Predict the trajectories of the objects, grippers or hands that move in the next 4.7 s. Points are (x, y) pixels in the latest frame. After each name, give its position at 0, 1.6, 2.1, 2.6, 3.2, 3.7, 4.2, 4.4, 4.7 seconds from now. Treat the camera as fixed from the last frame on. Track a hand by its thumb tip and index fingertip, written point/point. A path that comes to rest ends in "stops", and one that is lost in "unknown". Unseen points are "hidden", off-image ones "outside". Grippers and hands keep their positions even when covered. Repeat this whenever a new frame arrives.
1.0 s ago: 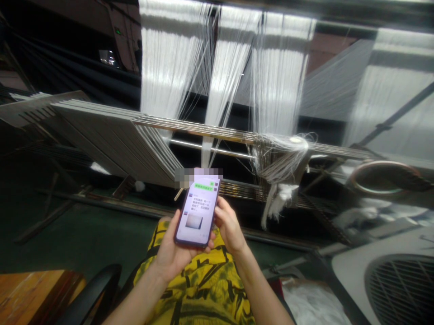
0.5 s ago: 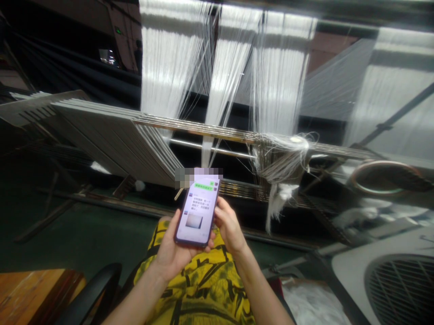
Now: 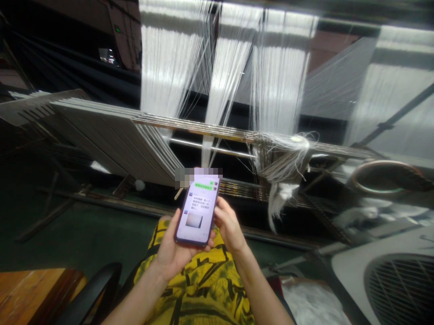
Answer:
smartphone with dark case: (198, 209) (196, 207) (192, 205) (189, 209) (187, 207) (181, 206) (180, 206) (181, 205) (184, 204)
left hand: (184, 210)/(211, 218) (181, 209)/(208, 218) (175, 209)/(204, 216) (175, 211)/(204, 220) (171, 210)/(200, 218) (165, 211)/(194, 218) (164, 210)/(193, 216) (165, 210)/(194, 216) (168, 209)/(197, 216)

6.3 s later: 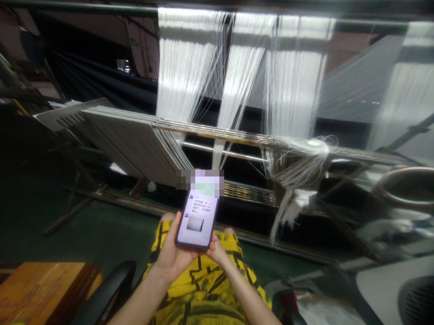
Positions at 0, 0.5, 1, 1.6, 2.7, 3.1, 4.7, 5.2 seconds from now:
smartphone with dark case: (199, 209) (198, 207) (196, 206) (210, 212) (209, 212) (210, 211) hidden (308, 225)
left hand: (184, 212)/(210, 220) (185, 211)/(209, 218) (182, 210)/(208, 219) (198, 215)/(221, 224) (194, 214)/(219, 223) (194, 212)/(221, 222) unknown

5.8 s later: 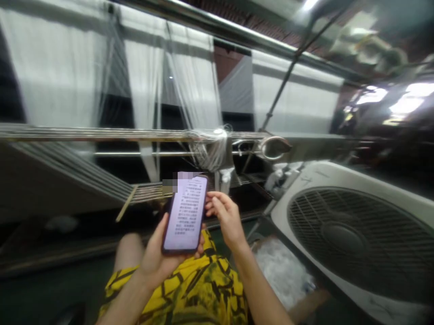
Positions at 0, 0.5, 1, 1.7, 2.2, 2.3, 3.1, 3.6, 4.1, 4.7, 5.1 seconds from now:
smartphone with dark case: (186, 213) (159, 216) (151, 222) (143, 222) (138, 222) (138, 222) (133, 223) stops
left hand: (173, 216)/(198, 220) (144, 217)/(175, 218) (139, 224)/(165, 223) (129, 227)/(158, 222) (122, 228)/(158, 225) (122, 228)/(157, 225) (116, 228)/(153, 227) stops
right hand: (211, 196)/(206, 194) (172, 207)/(171, 203) (159, 222)/(160, 207) (151, 223)/(154, 209) (161, 224)/(164, 211) (163, 224)/(165, 212) (165, 225)/(167, 215) stops

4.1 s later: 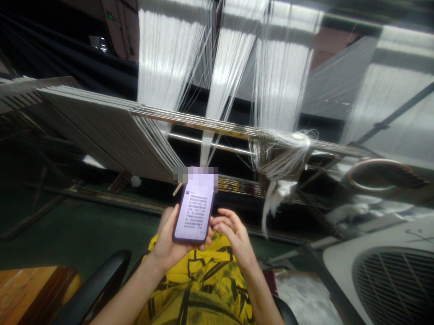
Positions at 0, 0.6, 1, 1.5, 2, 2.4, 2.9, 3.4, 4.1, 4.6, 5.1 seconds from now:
right hand: (220, 221)/(219, 212) (219, 220)/(217, 211) (219, 221)/(218, 212) (219, 223)/(218, 213) (220, 223)/(219, 214) (220, 223)/(219, 214) (221, 224)/(219, 214) (221, 224)/(220, 215) (222, 224)/(221, 215) (222, 224)/(220, 215) (230, 232)/(226, 220)

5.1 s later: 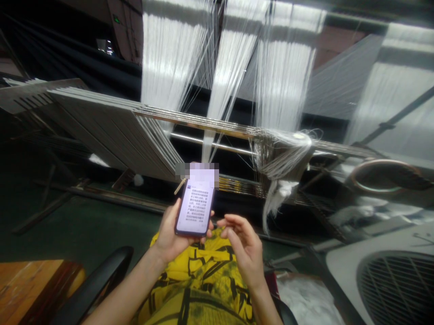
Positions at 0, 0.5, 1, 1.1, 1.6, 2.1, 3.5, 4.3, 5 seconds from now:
left hand: (183, 200)/(213, 212) (184, 200)/(207, 203) (183, 199)/(206, 201) (183, 199)/(205, 199) (182, 199)/(205, 199) (182, 199)/(205, 200) (183, 201)/(207, 204) (183, 202)/(206, 205) (184, 202)/(210, 207)
right hand: (229, 230)/(226, 218) (216, 241)/(210, 221) (213, 242)/(208, 221) (214, 243)/(207, 222) (214, 243)/(208, 223) (214, 245)/(207, 225) (214, 240)/(211, 216) (214, 229)/(211, 208) (216, 213)/(212, 194)

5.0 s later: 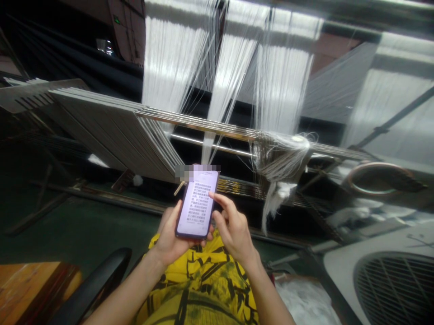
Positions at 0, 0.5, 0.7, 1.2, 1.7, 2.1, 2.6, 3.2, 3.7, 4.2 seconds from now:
right hand: (216, 214)/(213, 195) (220, 218)/(216, 201) (221, 226)/(217, 209) (220, 231)/(215, 214) (216, 233)/(211, 217) (216, 233)/(211, 217) (215, 233)/(210, 218) (215, 223)/(212, 206) (217, 224)/(213, 208) (217, 226)/(214, 213)

